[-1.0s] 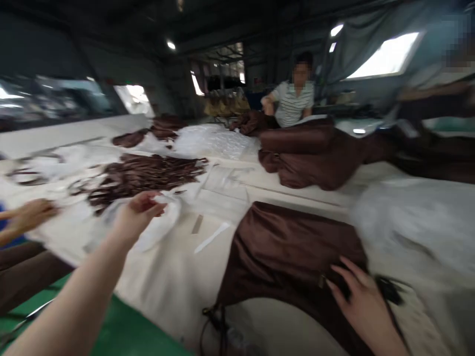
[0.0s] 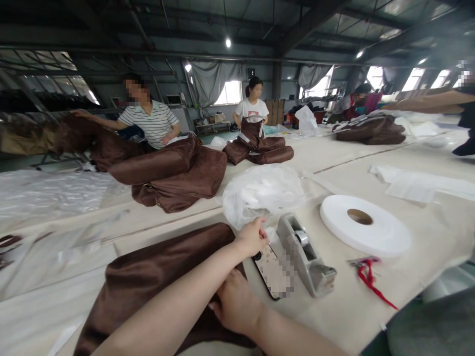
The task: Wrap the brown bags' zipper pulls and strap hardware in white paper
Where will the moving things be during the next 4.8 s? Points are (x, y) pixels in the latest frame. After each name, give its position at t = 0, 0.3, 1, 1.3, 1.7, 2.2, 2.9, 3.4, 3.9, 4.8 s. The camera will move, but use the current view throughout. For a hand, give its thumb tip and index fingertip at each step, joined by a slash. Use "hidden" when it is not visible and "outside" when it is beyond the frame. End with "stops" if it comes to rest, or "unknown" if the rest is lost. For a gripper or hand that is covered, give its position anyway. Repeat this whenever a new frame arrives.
small white paper piece: (269, 233) (201, 247) (167, 315) (173, 313) (177, 315) (178, 309) (176, 304) (178, 304) (178, 301) (177, 306)
left hand: (266, 242)/(267, 223) (203, 254)/(204, 255) (165, 324)/(173, 313) (168, 327)/(175, 320) (169, 333)/(179, 324) (175, 310)/(176, 326) (179, 302)/(179, 321) (176, 305)/(180, 316) (173, 313)/(181, 306) (173, 332)/(181, 312)
right hand: (210, 310)/(207, 281) (219, 292)/(212, 280) (200, 295)/(202, 297) (189, 305)/(190, 311) (187, 307)/(188, 314) (188, 309)/(188, 315) (187, 303)/(185, 320) (187, 306)/(185, 315) (187, 292)/(182, 304) (177, 305)/(180, 321)

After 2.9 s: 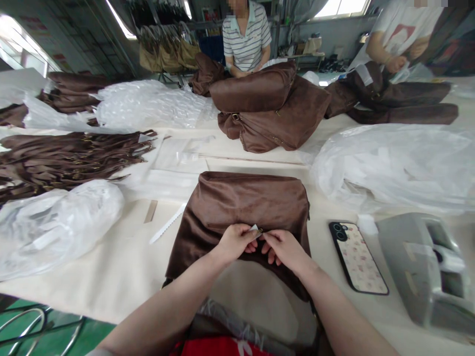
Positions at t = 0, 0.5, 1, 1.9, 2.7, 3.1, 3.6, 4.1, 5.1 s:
piece of clear tape: hidden hidden hidden hidden hidden outside outside (334, 244) (258, 240)
left hand: (260, 231)/(258, 244) (256, 231)/(257, 240) (254, 235)/(260, 234) (253, 248)/(259, 238) (261, 238)/(259, 240) (260, 238)/(258, 237) (261, 237)/(258, 238) (255, 237)/(257, 242) (253, 238)/(260, 242)
right hand: (264, 235)/(260, 245) (263, 236)/(260, 241) (267, 227)/(260, 233) (259, 232)/(260, 245) (314, 251)/(303, 248) outside outside (340, 258)/(337, 256) (257, 241)/(255, 248)

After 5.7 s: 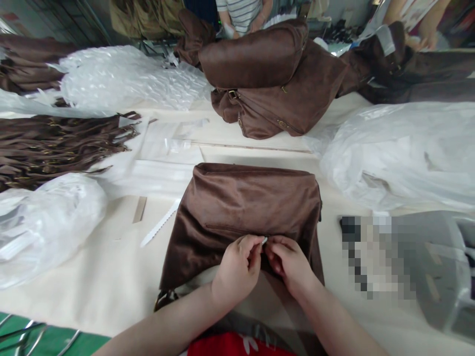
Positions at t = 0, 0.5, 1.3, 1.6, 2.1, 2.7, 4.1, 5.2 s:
small white paper piece: (264, 240) (263, 237) (265, 243) (271, 243) (280, 233) (281, 232) hidden hidden
left hand: (258, 248)/(266, 243) (258, 244)/(257, 245) (250, 238)/(260, 232) (275, 235)/(272, 231) (274, 225)/(274, 227) (281, 230)/(277, 227) unknown
right hand: (267, 246)/(269, 254) (267, 238)/(271, 252) (261, 246)/(261, 257) (274, 249)/(273, 253) (289, 236)/(283, 241) (286, 236)/(285, 242) (272, 233)/(270, 235) (311, 246)/(313, 257)

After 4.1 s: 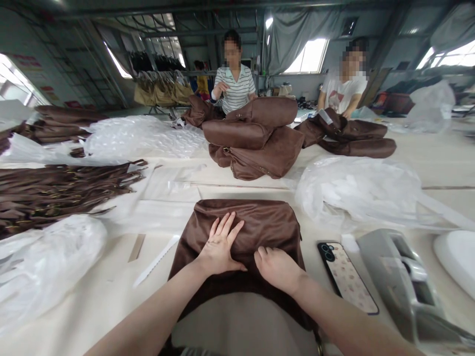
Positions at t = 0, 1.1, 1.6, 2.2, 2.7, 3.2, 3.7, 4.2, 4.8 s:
brown shoulder bag: (241, 242) (243, 248) (236, 248) (251, 226) stops
right hand: (261, 260)/(261, 262) (294, 267)/(299, 281) (295, 266)/(299, 281) (324, 273)/(332, 294) (341, 208)/(339, 202) (337, 203)/(334, 204) (384, 214)/(378, 217) (375, 206)/(370, 208) (367, 207)/(364, 201)

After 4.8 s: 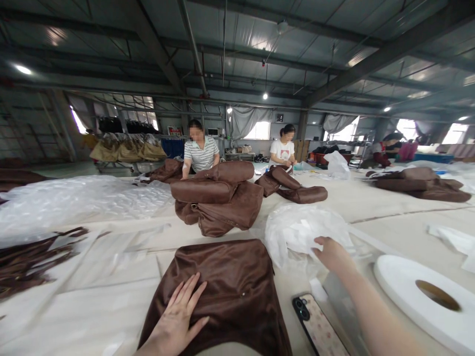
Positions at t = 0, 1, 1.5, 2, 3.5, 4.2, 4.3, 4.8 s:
long white paper sleeve: (315, 246) (341, 252) (286, 243) outside hidden hidden hidden hidden
left hand: (203, 314)/(207, 284) (202, 316)/(207, 286) (212, 332)/(221, 304) outside outside outside unknown
right hand: (318, 250)/(316, 244) (356, 257)/(353, 263) (305, 290)/(300, 289) unknown

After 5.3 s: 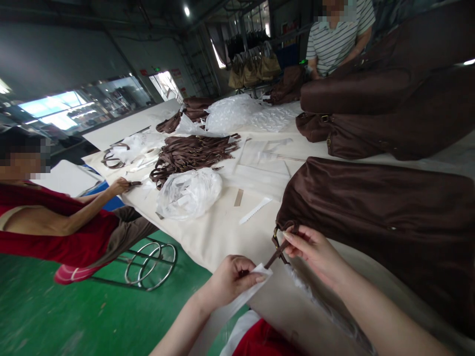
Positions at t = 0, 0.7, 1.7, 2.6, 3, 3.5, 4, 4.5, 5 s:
long white paper sleeve: (224, 312) (232, 308) (262, 298) (239, 291) (238, 293) (250, 300) (251, 300) (247, 294) (256, 300)
left hand: (265, 278)/(252, 288) (274, 257)/(252, 268) (289, 241)/(280, 258) (262, 244)/(261, 256) (266, 254)/(264, 264) (266, 244)/(263, 254) (264, 240)/(261, 253) (265, 236)/(262, 247) (263, 244)/(264, 251)
right hand: (287, 234)/(284, 236) (286, 232)/(283, 241) (285, 236)/(285, 239) (272, 247)/(273, 253) (271, 236)/(276, 252) (272, 241)/(275, 251) (279, 240)/(270, 238) (277, 236)/(277, 249) (270, 241)/(270, 251)

